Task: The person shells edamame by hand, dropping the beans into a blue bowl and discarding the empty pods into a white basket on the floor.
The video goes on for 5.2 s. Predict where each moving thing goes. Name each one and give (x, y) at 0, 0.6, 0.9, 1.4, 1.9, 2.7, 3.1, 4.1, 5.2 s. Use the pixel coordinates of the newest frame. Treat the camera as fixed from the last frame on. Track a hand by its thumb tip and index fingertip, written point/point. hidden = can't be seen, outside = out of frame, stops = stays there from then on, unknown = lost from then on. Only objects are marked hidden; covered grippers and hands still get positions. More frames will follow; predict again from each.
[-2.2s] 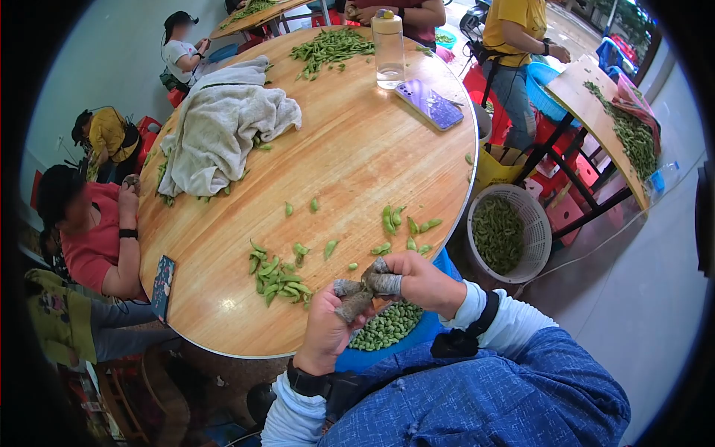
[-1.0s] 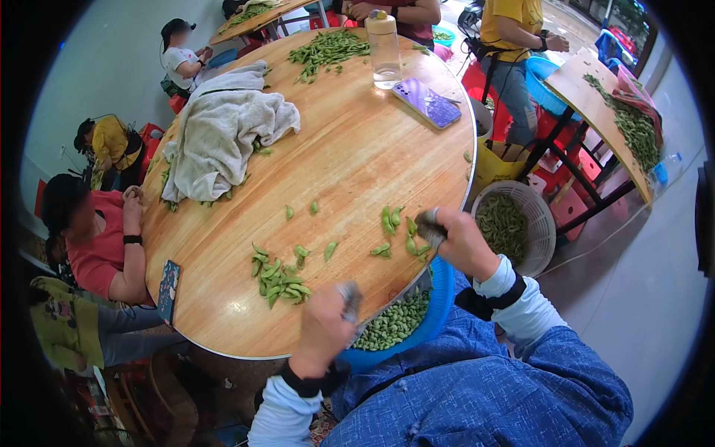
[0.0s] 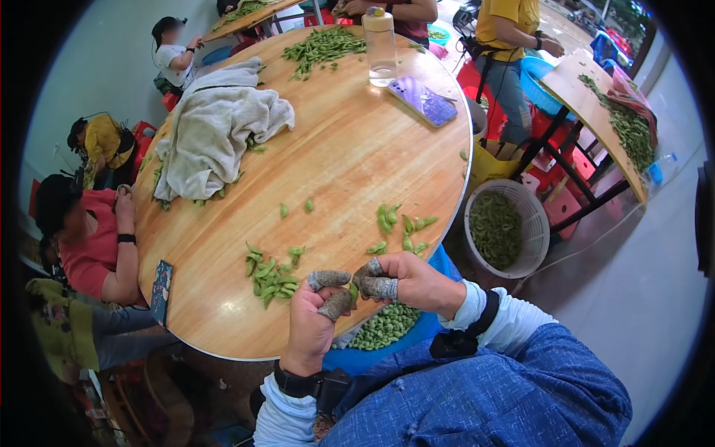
green edamame pod: (353, 293) (364, 274) hidden hidden hidden hidden hidden hidden hidden
short green edamame pod: (309, 206) (309, 206) (309, 202) (324, 237) (346, 287) (352, 296) (355, 297) (348, 303) hidden
left hand: (348, 293)/(341, 276) (347, 282)/(342, 269) (315, 211)/(303, 205) (325, 218)/(323, 212) (339, 289)/(329, 271) (348, 301)/(342, 286) (354, 305)/(347, 288) (352, 312)/(349, 301) (322, 256)/(321, 249)
right hand: (363, 290)/(359, 289) (374, 271)/(368, 269) (398, 241)/(395, 237) (385, 254)/(377, 245) (361, 293)/(352, 292) (359, 303)/(358, 306) (359, 305)/(359, 309) (359, 313)/(357, 303) (368, 273)/(360, 256)

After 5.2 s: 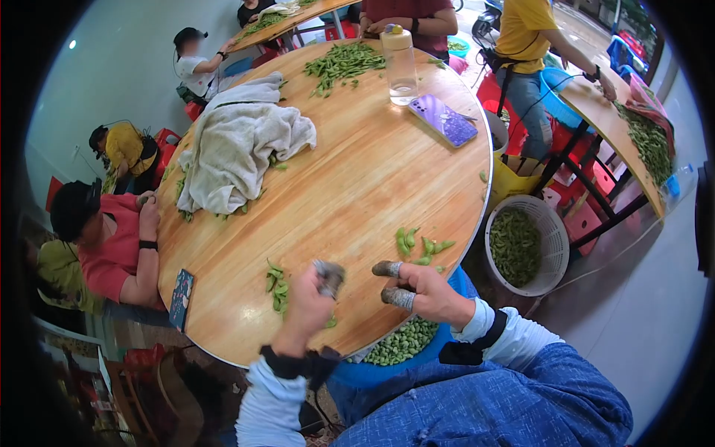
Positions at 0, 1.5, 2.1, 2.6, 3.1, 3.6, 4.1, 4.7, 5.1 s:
green edamame pod: hidden hidden (313, 306) (350, 325) (355, 326) (360, 327) (362, 332) (361, 337) hidden
left hand: (341, 278)/(339, 270) (288, 312)/(289, 301) (311, 313)/(310, 309) (345, 331)/(346, 329) (352, 343)/(353, 330) (354, 341)/(346, 322) (353, 349)/(352, 338) (361, 348)/(367, 333) (354, 331)/(359, 328)
right hand: (384, 296)/(377, 279) (383, 300)/(378, 292) (351, 319)/(343, 305) (359, 327)/(355, 328) (361, 329)/(358, 329) (364, 324)/(361, 326) (368, 329)/(365, 331) (378, 340)/(372, 334) (380, 342)/(372, 335)

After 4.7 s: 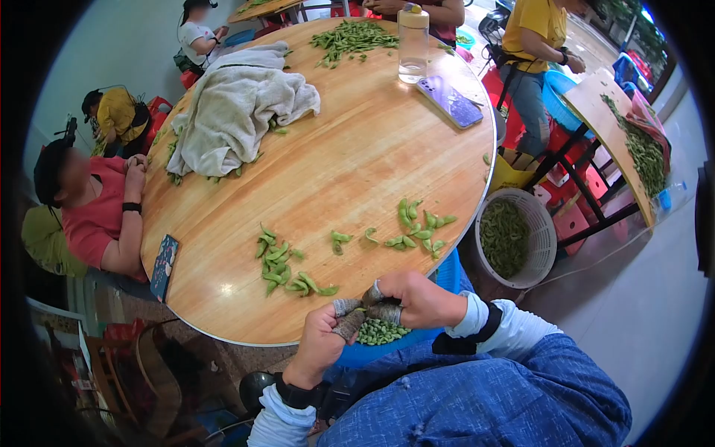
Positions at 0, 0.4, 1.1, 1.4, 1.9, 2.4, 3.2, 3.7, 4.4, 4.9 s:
long green edamame pod: hidden hidden hidden hidden hidden hidden hidden (349, 285) (359, 290) (365, 294)
left hand: (359, 321)/(366, 306) (353, 302)/(358, 299) (350, 306)/(353, 297) (353, 308)/(355, 293) (370, 349)/(377, 330) (301, 277)/(304, 263) (299, 263)/(297, 244) (353, 293)/(331, 265) (364, 309)/(358, 302) (359, 315)/(354, 303)
right hand: (380, 313)/(373, 306) (381, 315)/(374, 306) (385, 317)/(373, 309) (386, 315)/(375, 306) (407, 259)/(412, 247) (374, 288)/(369, 273) (370, 286)/(364, 265) (360, 284)/(351, 275) (372, 282)/(365, 276) (378, 293)/(372, 297)

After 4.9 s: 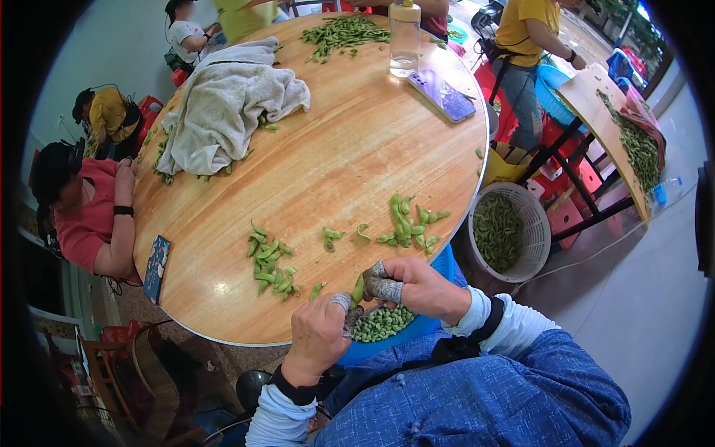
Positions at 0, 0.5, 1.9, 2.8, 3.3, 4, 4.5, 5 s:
long green edamame pod: (357, 292) (356, 293) (349, 298) (353, 286) (348, 288) (341, 307) (366, 267) (390, 226)
left hand: (352, 313)/(346, 302) (364, 316)/(357, 302) (353, 303)/(340, 293) (360, 306)/(346, 299) (337, 295)/(349, 298) (342, 322)/(354, 310) (302, 264)/(293, 256) (322, 272)/(305, 249)
right hand: (370, 291)/(365, 295) (369, 291)/(361, 292) (361, 299)/(356, 296) (359, 292)/(357, 297) (359, 302)/(357, 295) (368, 313)/(359, 303) (399, 259)/(402, 245) (364, 279)/(355, 261)

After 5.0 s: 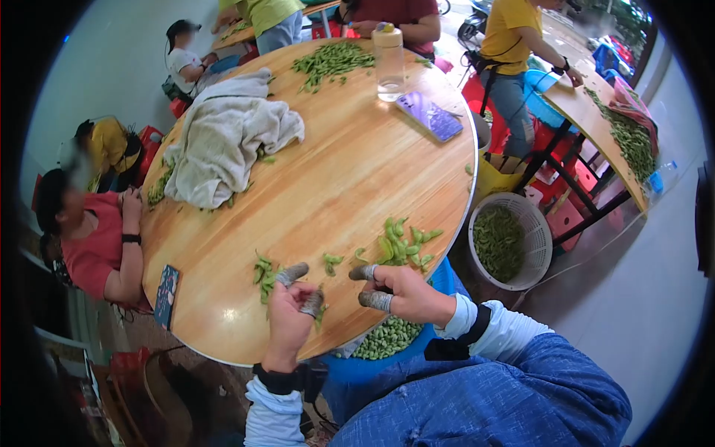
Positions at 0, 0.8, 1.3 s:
left hand: (324, 295)/(307, 274) (346, 321)/(353, 321) (358, 323)/(352, 320)
right hand: (362, 299)/(353, 283) (360, 308)/(352, 303) (360, 315)/(354, 315)

